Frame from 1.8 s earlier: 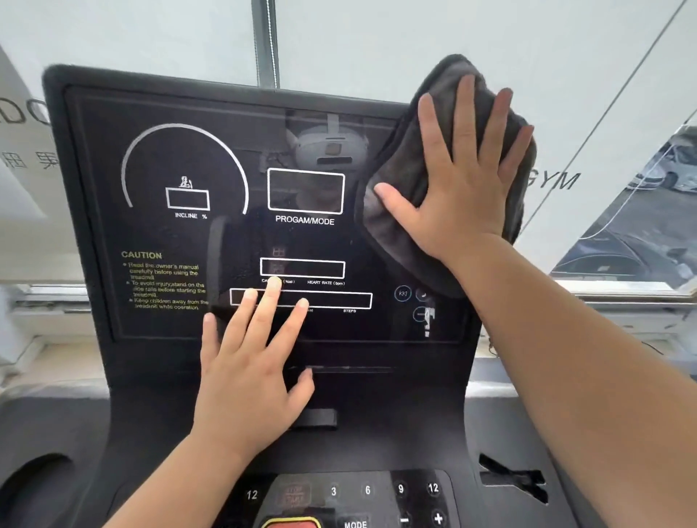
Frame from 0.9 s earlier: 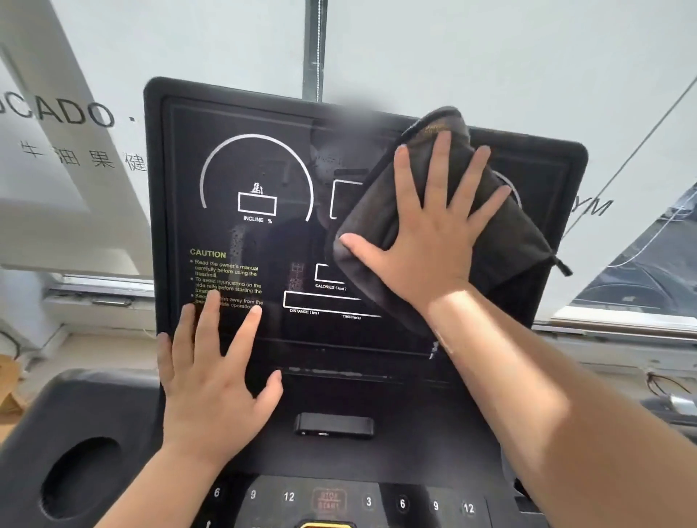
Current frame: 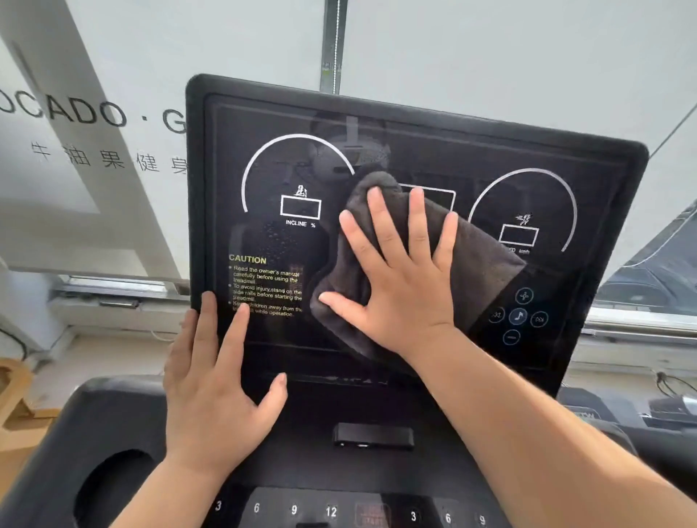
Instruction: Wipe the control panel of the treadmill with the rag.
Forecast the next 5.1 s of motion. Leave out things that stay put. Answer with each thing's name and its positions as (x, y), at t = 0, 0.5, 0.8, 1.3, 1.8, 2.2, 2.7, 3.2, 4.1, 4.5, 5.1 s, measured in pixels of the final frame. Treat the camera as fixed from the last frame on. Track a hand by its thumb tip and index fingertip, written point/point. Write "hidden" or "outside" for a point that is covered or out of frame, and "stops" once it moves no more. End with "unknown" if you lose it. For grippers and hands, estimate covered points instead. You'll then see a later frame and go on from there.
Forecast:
grey and yellow rag: (408, 267) (464, 238) (370, 207) (448, 268) (378, 312) (470, 311) (468, 320) (388, 239) (312, 242) (382, 255) (315, 305)
left hand: (278, 375)/(241, 310) (240, 384)/(226, 311) (230, 391)/(225, 318) (222, 383)/(222, 325) (239, 381)/(221, 319) (242, 378)/(217, 317) (260, 377)/(220, 312) (248, 384)/(217, 311) (200, 390)/(195, 313) (203, 392)/(197, 314) (187, 383)/(196, 312)
right hand: (325, 292)/(350, 211) (372, 232)/(450, 155) (284, 207)/(345, 128) (372, 265)/(424, 194) (309, 323)/(333, 255) (390, 298)/(455, 241) (393, 331)/(424, 265) (305, 244)/(359, 166) (237, 274)/(250, 187) (311, 280)/(335, 193) (267, 337)/(250, 268)

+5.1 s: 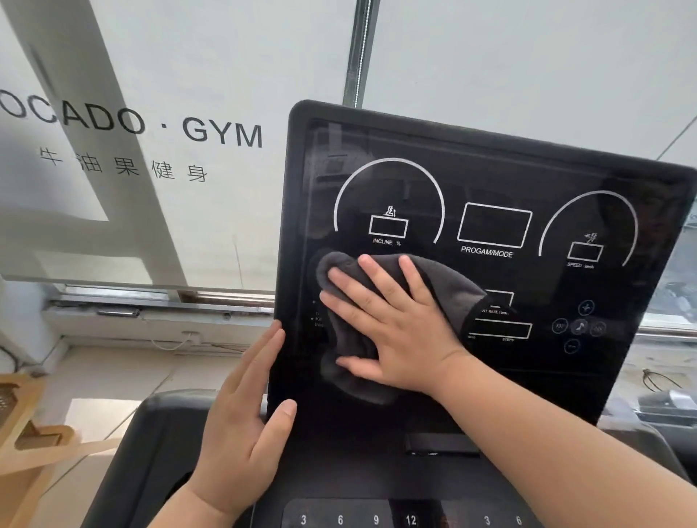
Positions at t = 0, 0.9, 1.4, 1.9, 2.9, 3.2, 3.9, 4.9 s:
grey and yellow rag: (392, 319) (369, 353) (382, 304) (448, 366) (548, 365) (540, 364) (610, 277) (590, 304)
left hand: (287, 400)/(285, 330) (238, 378)/(266, 330) (253, 429)/(275, 381) (264, 421)/(275, 374) (388, 452)/(360, 395) (414, 477)/(385, 418) (449, 465)/(402, 401) (504, 432)/(457, 363)
right hand: (342, 351)/(330, 284) (310, 392)/(300, 327) (296, 344)/(331, 254) (374, 392)/(388, 329) (469, 393)/(483, 334) (450, 395)/(472, 326) (531, 311)/(569, 237) (512, 322)/(541, 251)

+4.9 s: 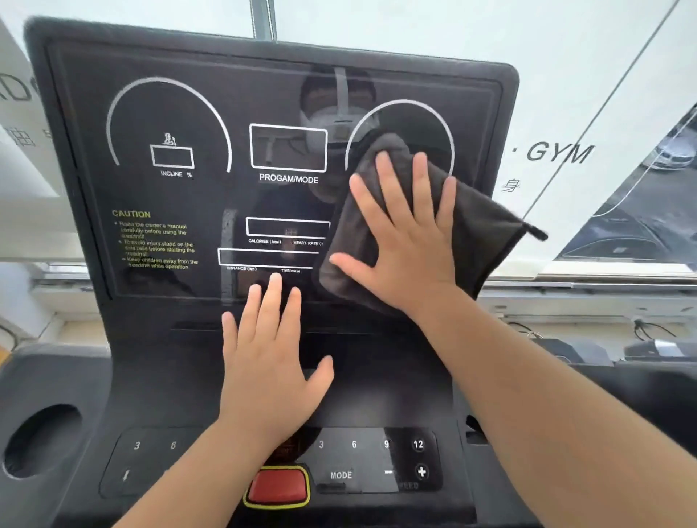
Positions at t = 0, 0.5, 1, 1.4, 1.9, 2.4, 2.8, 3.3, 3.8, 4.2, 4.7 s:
grey and yellow rag: (414, 229) (421, 141) (366, 273) (358, 329) (347, 366) (375, 343) (363, 337) (442, 246) (387, 269) (431, 245) (357, 123)
left hand: (325, 359)/(293, 298) (314, 346)/(291, 289) (320, 313)/(285, 259) (340, 298)/(349, 298) (323, 306)/(334, 308) (361, 254)/(379, 244) (386, 290)/(371, 266) (397, 230)/(404, 225) (348, 229)/(353, 217) (307, 235)/(288, 205) (172, 255)/(113, 218)
right hand: (338, 253)/(359, 175) (342, 149)/(395, 62) (341, 255)/(353, 200) (380, 261)/(365, 244) (385, 314)/(375, 318) (404, 291)/(393, 270) (396, 283)/(371, 247) (523, 153)/(519, 118) (415, 158)/(419, 169) (390, 203)/(465, 154) (258, 125)/(343, 19)

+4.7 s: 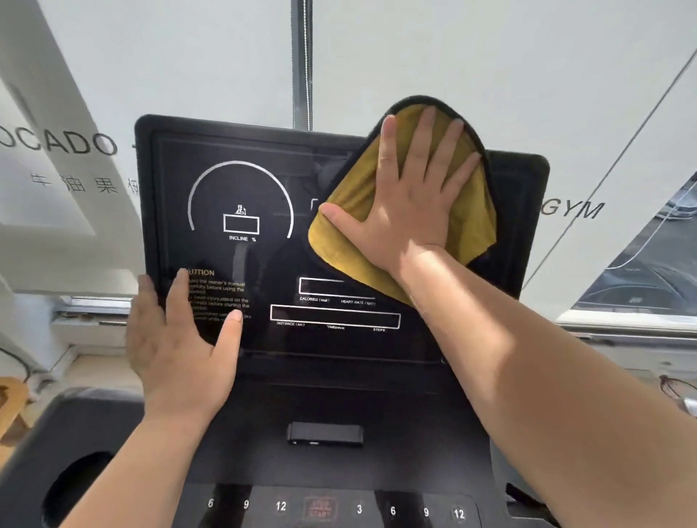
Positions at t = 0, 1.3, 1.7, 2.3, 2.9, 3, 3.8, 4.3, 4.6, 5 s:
grey and yellow rag: (405, 201) (224, 285) (360, 236) (370, 252) (224, 327) (229, 340) (220, 362) (333, 374) (431, 382) (377, 378)
left hand: (232, 313)/(181, 276) (155, 390)/(163, 342) (152, 387)/(151, 325) (152, 381)/(153, 322) (100, 387)/(124, 343) (109, 389)/(132, 349) (114, 422)/(145, 377) (194, 422)/(172, 372) (226, 435)/(200, 381) (238, 458)/(212, 403)
right hand: (319, 201)/(397, 118) (161, 307)/(178, 224) (288, 207)/(377, 151) (309, 222)/(371, 170) (151, 342)/(157, 278) (163, 361)/(163, 299) (157, 393)/(148, 327) (295, 376)/(280, 337) (400, 379)/(374, 348) (341, 383)/(306, 358)

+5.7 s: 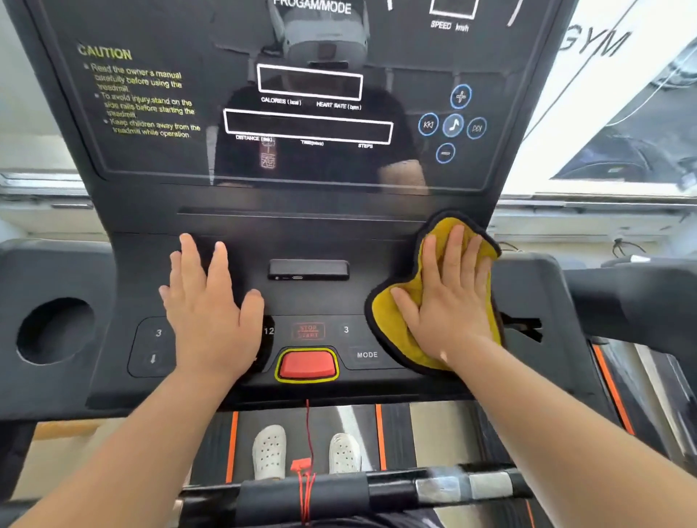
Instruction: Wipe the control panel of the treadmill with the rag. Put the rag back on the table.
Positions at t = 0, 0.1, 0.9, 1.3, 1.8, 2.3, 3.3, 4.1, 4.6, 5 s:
grey and yellow rag: (438, 299) (435, 320) (318, 353) (221, 353) (129, 353) (104, 368) (78, 492) outside hidden hidden
left hand: (246, 293)/(219, 250) (243, 294)/(217, 249) (123, 347)/(115, 307) (64, 351)/(100, 306) outside/(25, 325) (19, 381)/outside outside outside unknown
right hand: (398, 284)/(438, 234) (391, 304)/(424, 256) (250, 355)/(275, 299) (143, 353)/(176, 289) (38, 335)/(64, 285) (108, 305)/(129, 313) (30, 329)/(19, 365) outside unknown

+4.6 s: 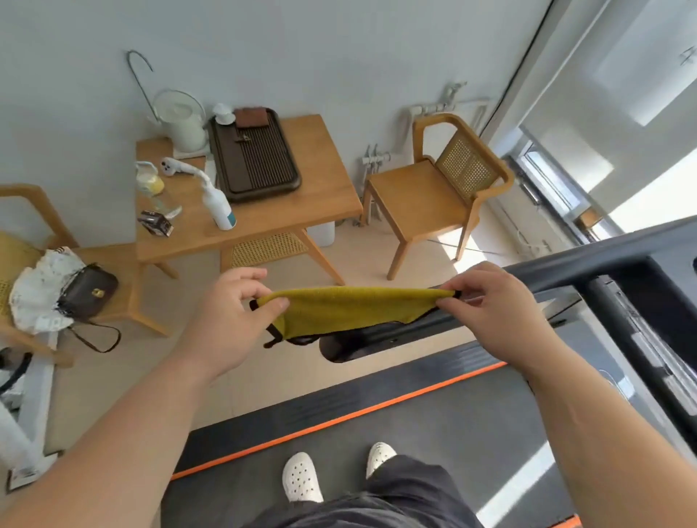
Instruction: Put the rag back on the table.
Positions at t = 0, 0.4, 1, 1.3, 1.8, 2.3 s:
grey and yellow rag: (354, 309) (303, 298) (210, 253) (153, 221) (206, 230) (262, 207)
left hand: (284, 298)/(283, 309) (231, 282)/(239, 288) (207, 240)/(208, 235) (129, 200)/(148, 198) (187, 219)/(194, 215) (247, 203)/(248, 194)
right hand: (438, 299)/(435, 295) (362, 254)/(359, 258) (209, 233)/(184, 237) (158, 205)/(174, 204) (216, 219)/(219, 210) (271, 204)/(269, 202)

